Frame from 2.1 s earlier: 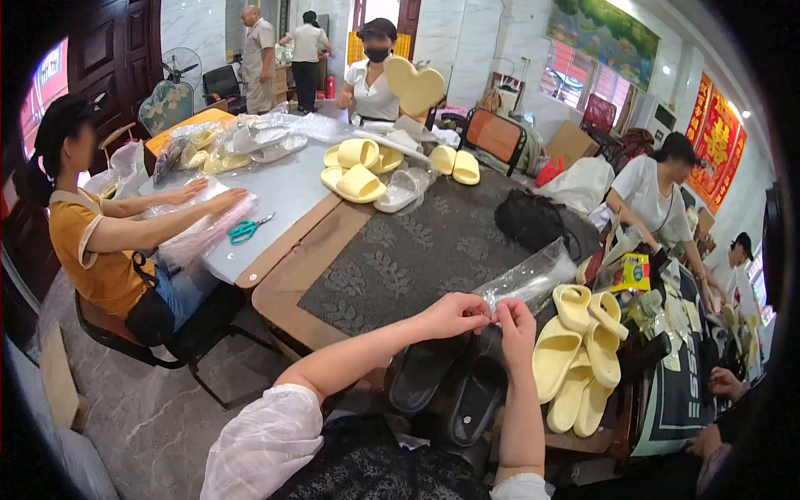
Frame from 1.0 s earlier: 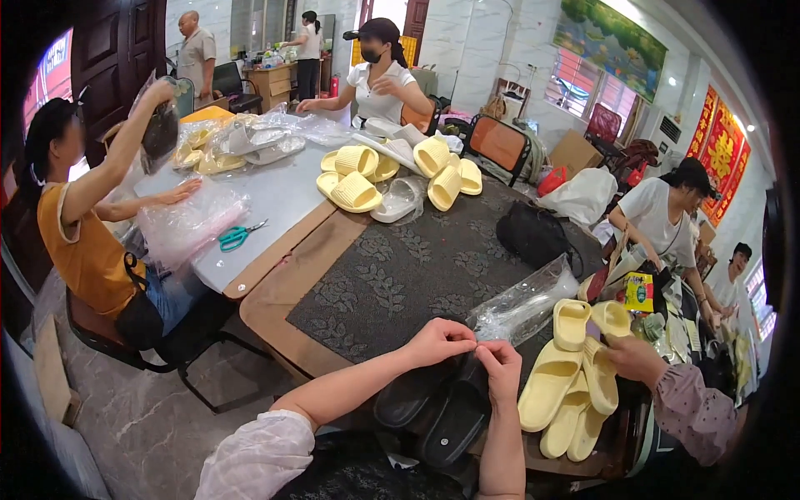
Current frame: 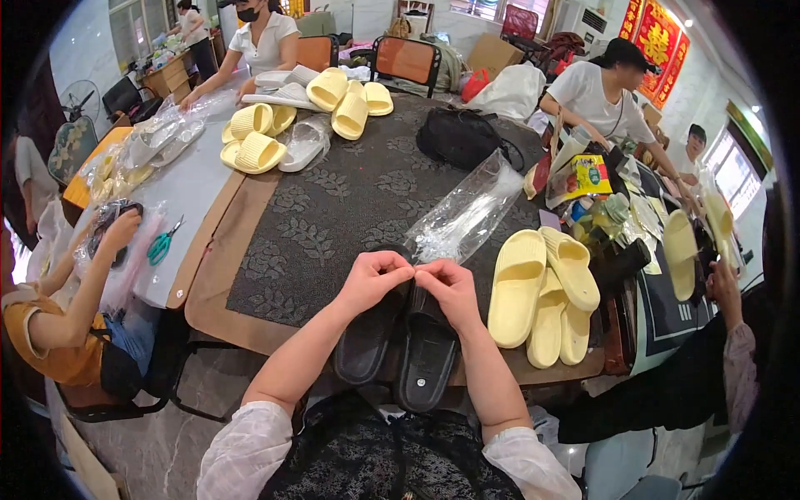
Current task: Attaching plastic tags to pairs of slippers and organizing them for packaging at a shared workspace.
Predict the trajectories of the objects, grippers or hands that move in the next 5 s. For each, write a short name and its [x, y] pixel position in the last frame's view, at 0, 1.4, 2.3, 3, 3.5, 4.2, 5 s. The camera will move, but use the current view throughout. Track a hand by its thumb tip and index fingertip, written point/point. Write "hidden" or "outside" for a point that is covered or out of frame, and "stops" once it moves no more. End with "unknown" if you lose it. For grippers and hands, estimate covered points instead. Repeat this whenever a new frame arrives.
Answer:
pair of black slippers: [398, 347] [398, 347] [409, 345] [445, 330] [554, 236] [536, 237] [536, 237]
pair of black slippers: [115, 231] [115, 231] [115, 231] [207, 265] [313, 320] [385, 334] [386, 321]
left hand: [411, 271]/[409, 274] [417, 272]/[416, 273] [413, 275]/[415, 279] [213, 253]/[189, 222] [309, 294]/[304, 276] [376, 328]/[373, 294] [399, 356]/[407, 333]
right hand: [420, 273]/[419, 268] [429, 270]/[428, 266] [399, 352]/[427, 334] [464, 375]/[483, 380] [561, 214]/[571, 218] [426, 340]/[422, 329] [418, 351]/[415, 341]

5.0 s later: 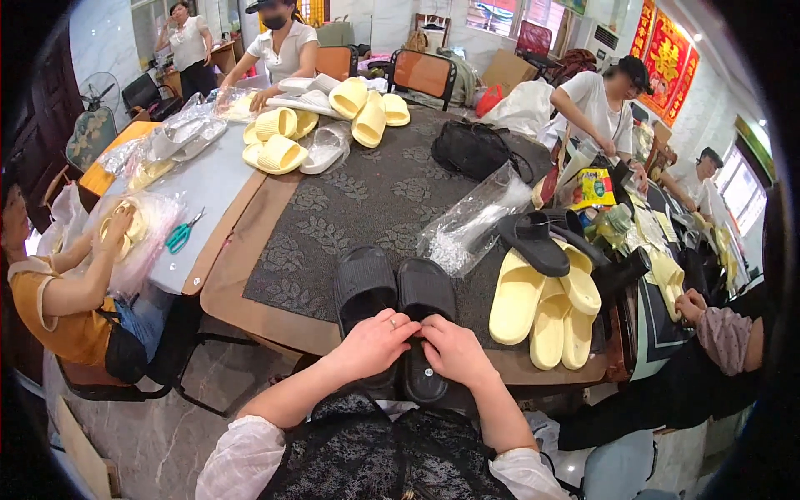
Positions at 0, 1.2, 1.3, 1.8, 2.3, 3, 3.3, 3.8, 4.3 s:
pair of black slippers: [398, 312] [396, 326] [396, 326] [396, 326] [396, 326] [396, 326] [396, 326] [395, 312] [384, 335]
pair of yellow slippers: [121, 227] [121, 227] [121, 227] [121, 227] [121, 227] [121, 227] [121, 227] [234, 247] [271, 282]
thin plastic loop tag: [419, 327] [418, 281] [420, 285] [418, 292] [419, 293] [418, 294] [413, 304] hidden hidden
left hand: [408, 349]/[417, 326] [411, 284]/[410, 280] [412, 284]/[412, 282] [410, 292]/[410, 292] [411, 294]/[410, 292] [411, 297]/[411, 295] [399, 293]/[400, 274] [224, 242]/[204, 217] [264, 267]/[257, 259]
right hand: [426, 345]/[424, 334] [422, 294]/[423, 291] [424, 292]/[425, 292] [424, 298]/[425, 298] [424, 300]/[426, 300] [424, 299]/[427, 299] [417, 309]/[428, 303] [385, 326]/[409, 321] [372, 359]/[408, 348]

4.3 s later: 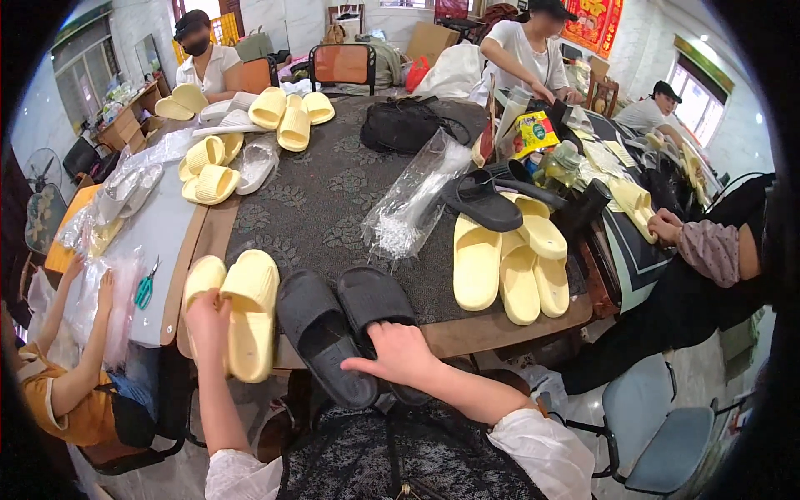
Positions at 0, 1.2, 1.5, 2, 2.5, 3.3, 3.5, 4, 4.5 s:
pair of black slippers: [352, 334] [518, 191] stops
pair of yellow slippers: [232, 312] [368, 327] stops
left hand: [225, 298]/[217, 293] [372, 329]/[358, 297] [352, 264]/[339, 252] [362, 249]/[364, 251] [362, 250]/[362, 251] stops
right hand: [346, 361]/[379, 341] [448, 222]/[465, 221] [386, 261]/[399, 259] [375, 246]/[374, 245] [374, 244]/[371, 243] [371, 246]/[370, 244] stops

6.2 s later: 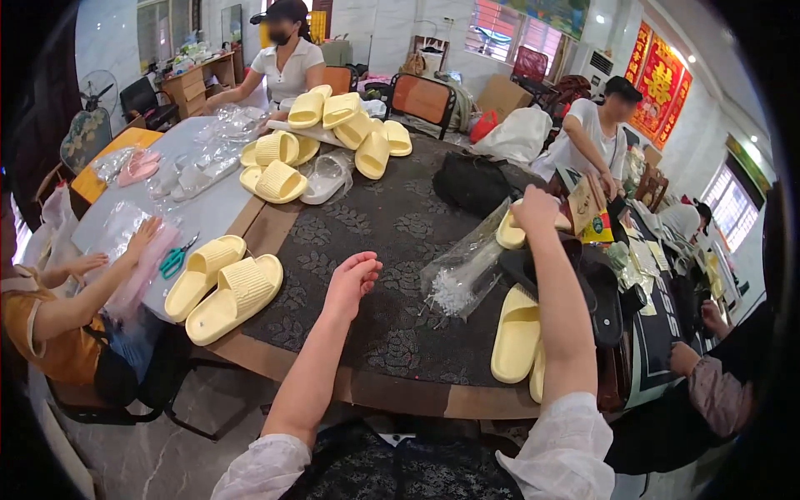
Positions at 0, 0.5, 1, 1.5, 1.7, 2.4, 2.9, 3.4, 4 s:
pair of yellow slippers: [222, 287] [222, 287] [254, 303] [388, 358] [412, 357] stops
left hand: [374, 261]/[376, 256] [289, 297]/[279, 269] [238, 300]/[230, 295] [384, 359]/[366, 348] [350, 267]/[345, 250] [373, 193]/[337, 151] [406, 339]/[424, 298] [396, 325]/[407, 306] [399, 325]/[407, 305]
right hand: [516, 208]/[530, 199] [407, 369]/[409, 363] [407, 370]/[407, 367] [404, 334]/[409, 324] [403, 340]/[406, 333] [404, 344]/[405, 341] [427, 319]/[432, 299] [439, 187]/[436, 156] [488, 203]/[491, 193]

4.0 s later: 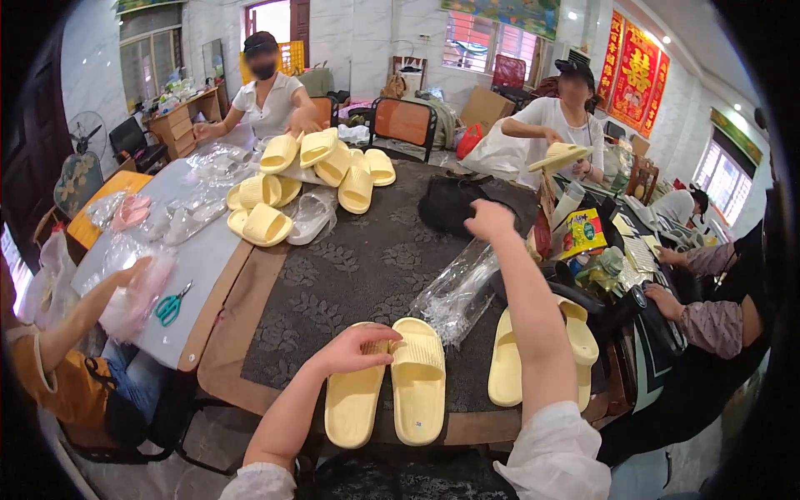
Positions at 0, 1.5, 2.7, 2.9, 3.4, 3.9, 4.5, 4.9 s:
pair of yellow slippers: [385, 382] [385, 382] [385, 382] [385, 382] [385, 382] [385, 382] [409, 407] [428, 418]
left hand: [393, 360]/[400, 339] [399, 319]/[400, 318] [407, 315]/[401, 296] [413, 327]/[413, 322] [415, 336]/[415, 333] [414, 334]/[413, 333] [413, 334]/[414, 340] [401, 320]/[409, 327]
right hand: [475, 225]/[478, 214] [420, 333]/[420, 326] [432, 333]/[434, 328] [431, 335]/[433, 332] [427, 338]/[429, 333] [427, 337]/[429, 333] [386, 405]/[415, 391] [444, 413]/[460, 414]

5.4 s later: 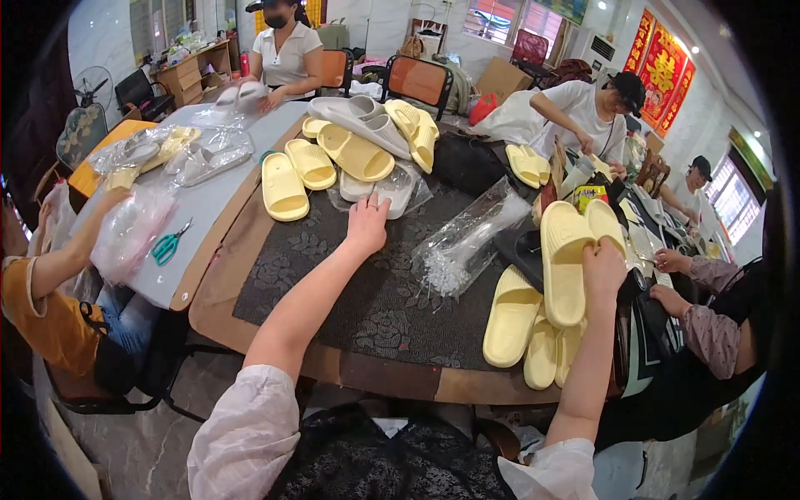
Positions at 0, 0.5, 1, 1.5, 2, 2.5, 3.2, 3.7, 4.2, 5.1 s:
pair of yellow slippers: [581, 256] [564, 261] stops
light grey slipper: [394, 190] [377, 219] [365, 296] [357, 284] [373, 331] [389, 321] [356, 330] [339, 333] [379, 336] [419, 351]
light grey slipper: [355, 185] [355, 185] [355, 185] [363, 206] [375, 258] [375, 258] [375, 258] [375, 258] [369, 255] [356, 339]
clear plastic slipper bag: [385, 191] [385, 191] [385, 191] [386, 199] [387, 206] [375, 191] [141, 185] [152, 247] [185, 253] [185, 253]
left hand: [382, 225]/[387, 200] [356, 266]/[360, 256] [345, 294]/[347, 276] [369, 191]/[378, 186] [370, 227]/[382, 221] [380, 152]/[377, 154] [124, 169]/[117, 143] [169, 228]/[176, 216] [316, 265]/[321, 239] [350, 322]/[343, 307]
right hand: [589, 244]/[599, 251] [509, 293]/[519, 282] [368, 328]/[379, 293] [356, 319]/[353, 301] [378, 344]/[380, 342] [375, 344]/[376, 341] [380, 342]/[377, 341] [379, 343]/[376, 342] [389, 350]/[387, 344] [425, 370]/[424, 354]

